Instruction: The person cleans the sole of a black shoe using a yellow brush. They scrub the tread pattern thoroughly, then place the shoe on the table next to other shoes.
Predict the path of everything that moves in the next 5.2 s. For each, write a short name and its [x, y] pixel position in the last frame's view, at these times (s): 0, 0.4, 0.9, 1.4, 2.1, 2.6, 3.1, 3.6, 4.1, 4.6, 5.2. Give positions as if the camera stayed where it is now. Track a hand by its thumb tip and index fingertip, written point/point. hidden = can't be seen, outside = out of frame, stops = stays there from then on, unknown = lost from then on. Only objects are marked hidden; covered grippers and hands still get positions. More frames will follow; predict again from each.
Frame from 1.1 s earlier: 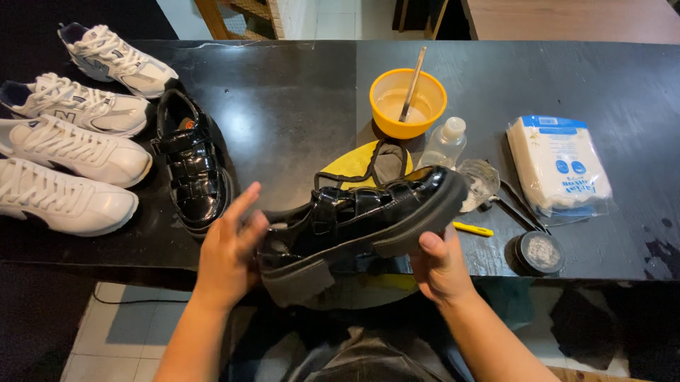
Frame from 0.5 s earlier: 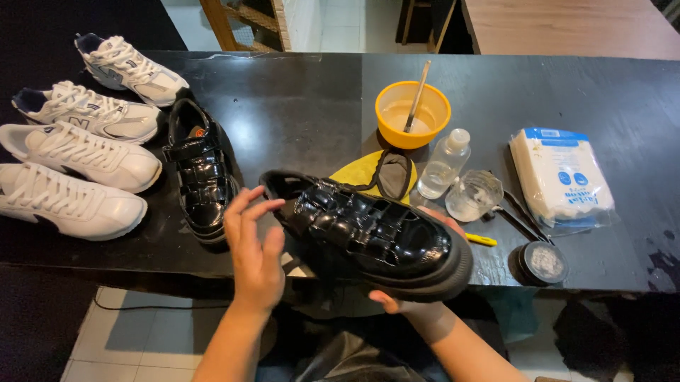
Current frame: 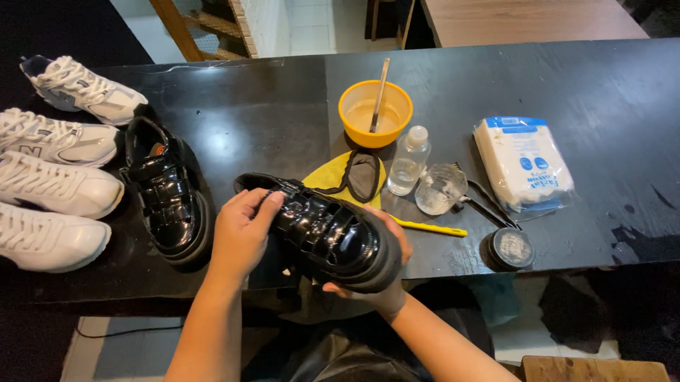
glossy black strap shoe: [321, 231] [285, 207] [275, 212] [250, 227] [247, 223] [254, 214] [237, 163] [216, 91] [212, 83] [218, 84] [207, 83]
glossy black strap shoe: [166, 191] [166, 191] [166, 191] [166, 191] [156, 192] [169, 187] [171, 160] [171, 100] [170, 95] [166, 99] [164, 107]
left hand: [278, 199]/[282, 208] [273, 188]/[270, 195] [260, 193]/[258, 194] [237, 197]/[236, 198] [174, 222]/[121, 228] [178, 223]/[154, 223] [179, 199]/[168, 198] [189, 134]/[166, 142] [189, 123]/[168, 135] [184, 123]/[156, 135] [197, 136]/[159, 131]
right hand: [318, 284]/[382, 211] [328, 290]/[346, 226] [332, 278]/[344, 230] [307, 286]/[300, 261] [296, 276]/[292, 257] [299, 268]/[294, 249] [272, 215]/[278, 207] [241, 120]/[253, 125] [235, 113]/[246, 116] [236, 116]/[260, 115] [208, 152]/[216, 112]

